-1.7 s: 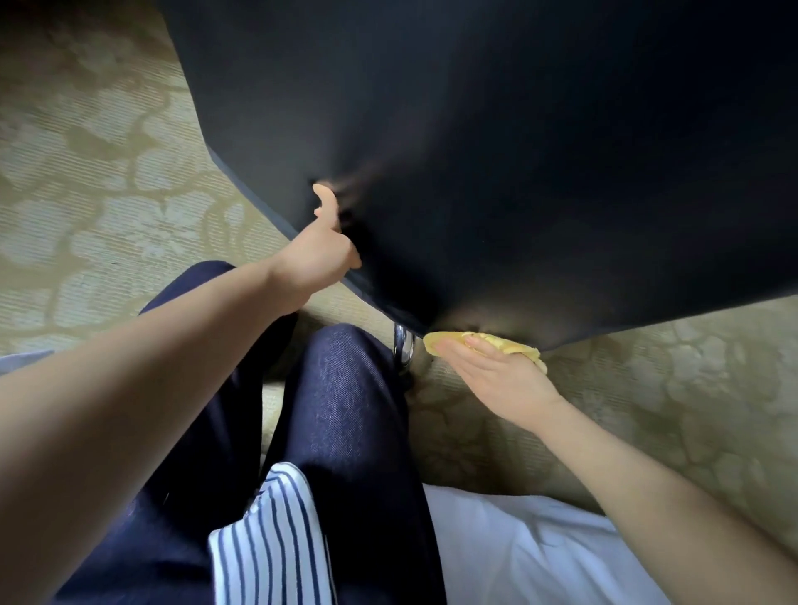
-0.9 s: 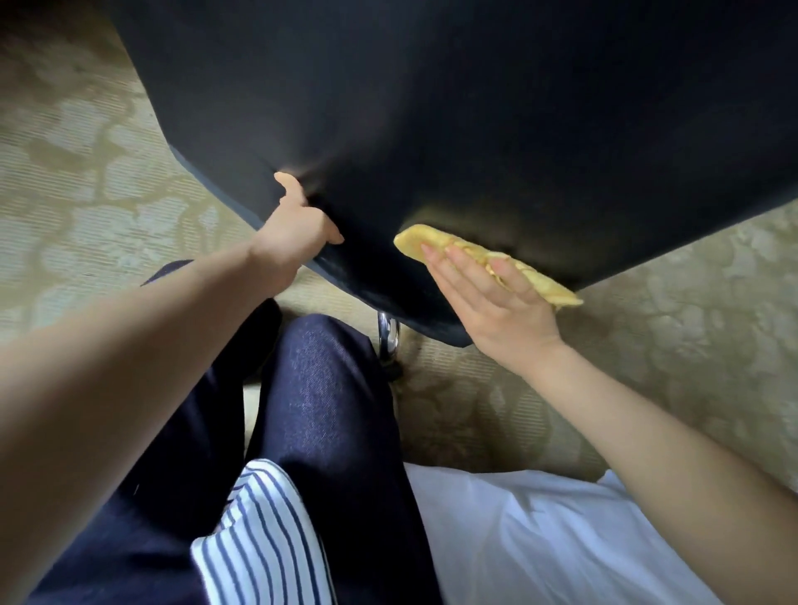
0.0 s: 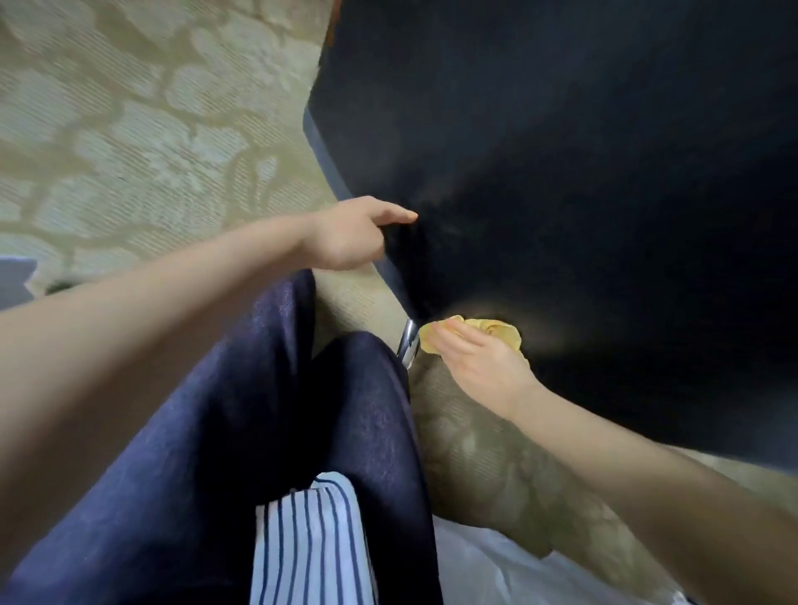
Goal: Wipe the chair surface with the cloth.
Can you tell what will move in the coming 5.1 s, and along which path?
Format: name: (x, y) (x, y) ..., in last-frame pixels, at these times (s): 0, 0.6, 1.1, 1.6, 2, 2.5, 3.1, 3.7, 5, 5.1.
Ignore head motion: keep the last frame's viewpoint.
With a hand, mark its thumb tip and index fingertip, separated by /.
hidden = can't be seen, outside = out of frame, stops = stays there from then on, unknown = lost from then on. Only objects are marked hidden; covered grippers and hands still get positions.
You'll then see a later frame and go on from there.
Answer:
yellow cleaning cloth: (474, 336) (342, 111) (372, 211) (485, 356) (589, 354) (611, 26) (463, 285) outside hidden hidden
black leather office chair: (561, 193) (344, 71) (344, 71) (527, 136) (711, 115) (746, 101) (746, 101) (746, 101) (786, 182) (778, 198)
left hand: (365, 248)/(410, 211) (191, 161)/(227, 115) (280, 164)/(301, 88) (324, 165)/(325, 90) (349, 176)/(362, 69) (333, 186)/(358, 41) (365, 179)/(395, 27) (601, 100)/outside unknown
right hand: (456, 359)/(438, 335) (310, 146)/(288, 101) (335, 237)/(334, 221) (457, 381)/(433, 368) (591, 383)/(553, 344) (542, 68)/outside (446, 305)/(417, 277) outside unknown

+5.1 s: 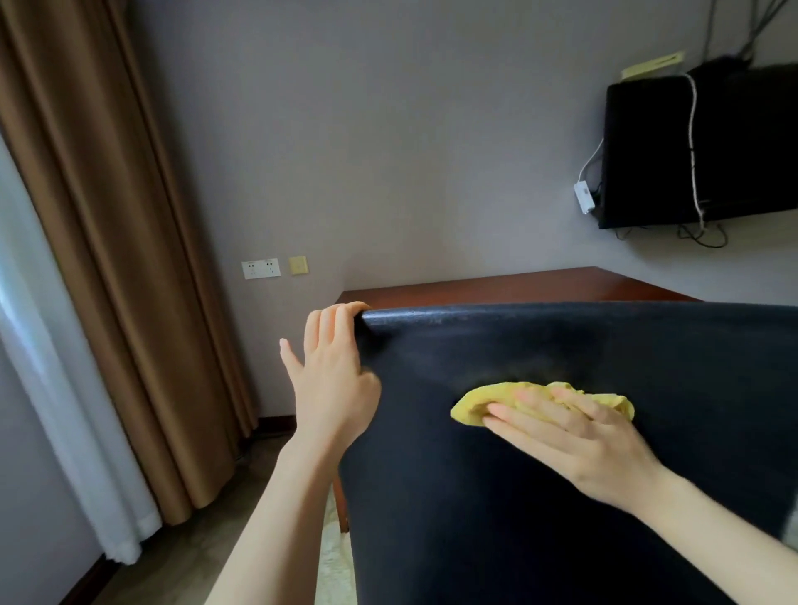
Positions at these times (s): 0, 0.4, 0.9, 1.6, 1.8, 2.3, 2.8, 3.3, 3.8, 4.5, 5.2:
yellow cleaning cloth: (541, 404) (670, 305) (722, 309) (739, 275) (728, 271) (705, 249) outside outside outside outside outside
black leather office chair: (561, 480) (574, 480) (574, 490) (577, 462) (573, 459) outside outside outside hidden hidden hidden
left hand: (349, 370)/(364, 306) (403, 369)/(396, 311) (541, 291)/(495, 318) (626, 301)/(620, 330) (636, 293)/(628, 325) (640, 228)/(637, 292) outside outside outside outside outside
right hand: (545, 410)/(494, 403) (692, 315)/(654, 270) (649, 279)/(625, 294) (652, 275)/(626, 293) (646, 271)/(621, 289) (654, 237)/(634, 234) outside outside outside outside outside

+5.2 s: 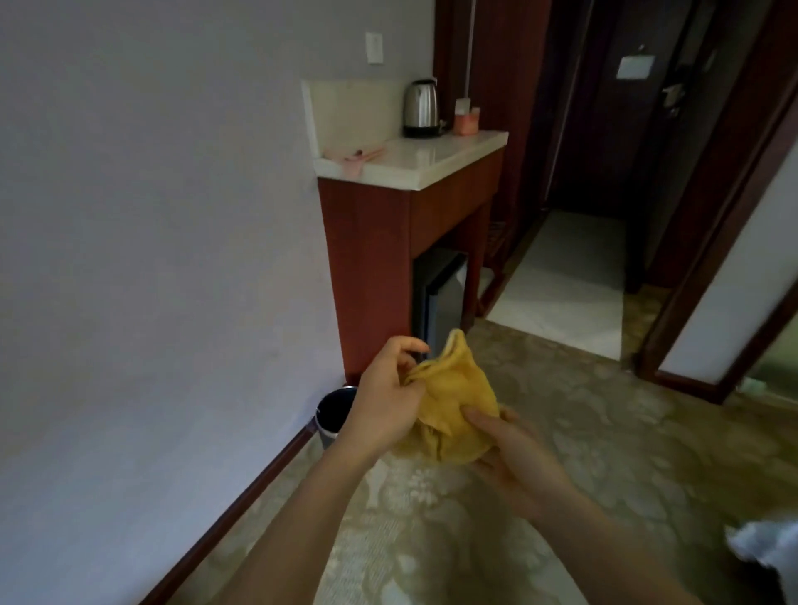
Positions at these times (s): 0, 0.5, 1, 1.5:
yellow cleaning cloth: (451, 402) (455, 226) (429, 157) (410, 162)
left hand: (420, 379)/(434, 348) (441, 226)/(437, 203) (418, 159)/(411, 134) (401, 153)/(393, 148)
right hand: (459, 409)/(458, 402) (464, 205)/(464, 195) (423, 140)/(431, 131) (404, 146)/(400, 136)

